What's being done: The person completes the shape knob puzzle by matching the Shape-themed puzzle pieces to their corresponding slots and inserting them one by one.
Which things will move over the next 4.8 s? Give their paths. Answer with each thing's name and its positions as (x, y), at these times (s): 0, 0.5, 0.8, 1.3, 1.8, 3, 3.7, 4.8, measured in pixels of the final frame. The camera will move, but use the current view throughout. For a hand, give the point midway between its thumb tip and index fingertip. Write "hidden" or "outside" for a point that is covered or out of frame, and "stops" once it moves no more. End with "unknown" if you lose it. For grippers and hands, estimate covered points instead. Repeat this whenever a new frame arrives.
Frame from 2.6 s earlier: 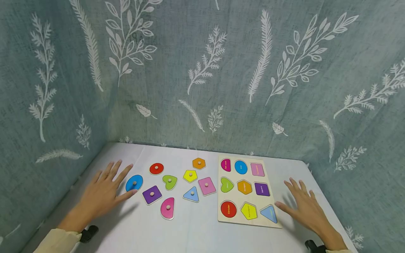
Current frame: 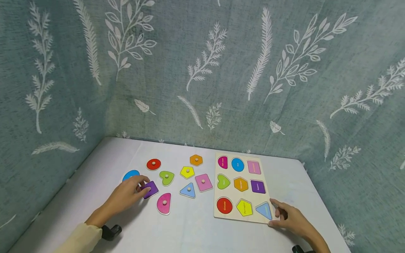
light blue triangle puzzle piece: (189, 190) (189, 190) (189, 190) (189, 190) (189, 190) (191, 190) (192, 186) (219, 188)
left hand: (145, 185) (152, 185) (160, 185) (173, 185) (181, 188) (185, 189) (186, 185) (214, 187)

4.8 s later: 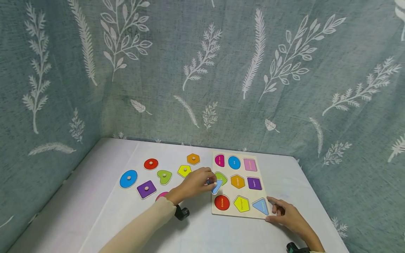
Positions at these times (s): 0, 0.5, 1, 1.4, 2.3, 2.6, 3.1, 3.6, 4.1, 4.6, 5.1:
light blue triangle puzzle piece: (216, 186) (230, 191) (243, 197) (252, 201) (263, 207) stops
left hand: (211, 185) (224, 189) (237, 195) (245, 199) (256, 203) (256, 203) (255, 204) (241, 198) (205, 182) (173, 174) (151, 173)

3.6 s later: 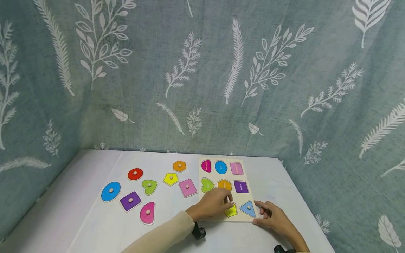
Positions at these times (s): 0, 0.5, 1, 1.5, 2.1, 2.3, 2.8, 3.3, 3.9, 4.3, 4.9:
left hand: (227, 203) (191, 189) (158, 182) (134, 182) (129, 181) (134, 177) (152, 173) (167, 173) (173, 175) (171, 175) (167, 178)

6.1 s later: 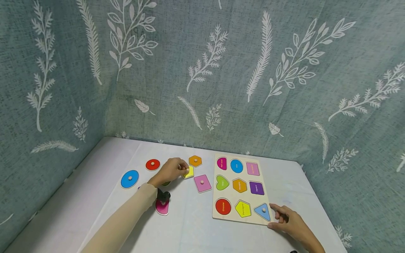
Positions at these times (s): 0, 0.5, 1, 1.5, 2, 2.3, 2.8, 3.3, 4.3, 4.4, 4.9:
yellow pentagon puzzle piece: (188, 171) (191, 173) (200, 179) (210, 186) (219, 192) (225, 196) (232, 201) (237, 204) (245, 208) stops
left hand: (183, 170) (186, 173) (195, 178) (205, 184) (213, 191) (219, 194) (226, 199) (232, 202) (239, 206) stops

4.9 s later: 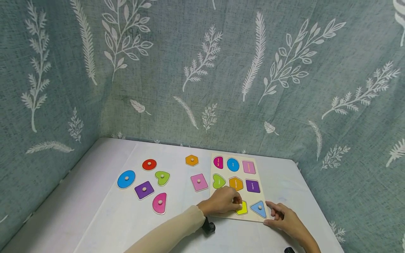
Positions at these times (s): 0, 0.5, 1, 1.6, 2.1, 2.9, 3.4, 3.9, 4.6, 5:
left hand: (235, 205) (225, 195) (206, 183) (173, 175) (155, 174) (144, 164) (144, 164) (146, 163) (145, 164) (150, 167)

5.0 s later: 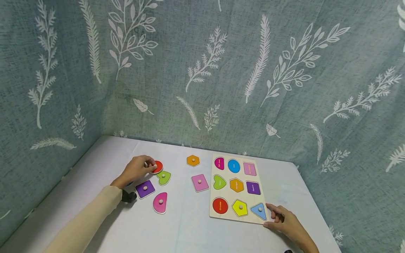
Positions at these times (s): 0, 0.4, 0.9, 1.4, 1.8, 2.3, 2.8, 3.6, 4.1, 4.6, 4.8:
red circle puzzle piece: (156, 167) (163, 169) (173, 175) (184, 182) (194, 187) (205, 195) (216, 201) (221, 206) stops
left hand: (151, 166) (158, 169) (168, 174) (179, 182) (189, 187) (200, 194) (210, 200) (215, 205) (216, 205) (211, 200) (204, 193)

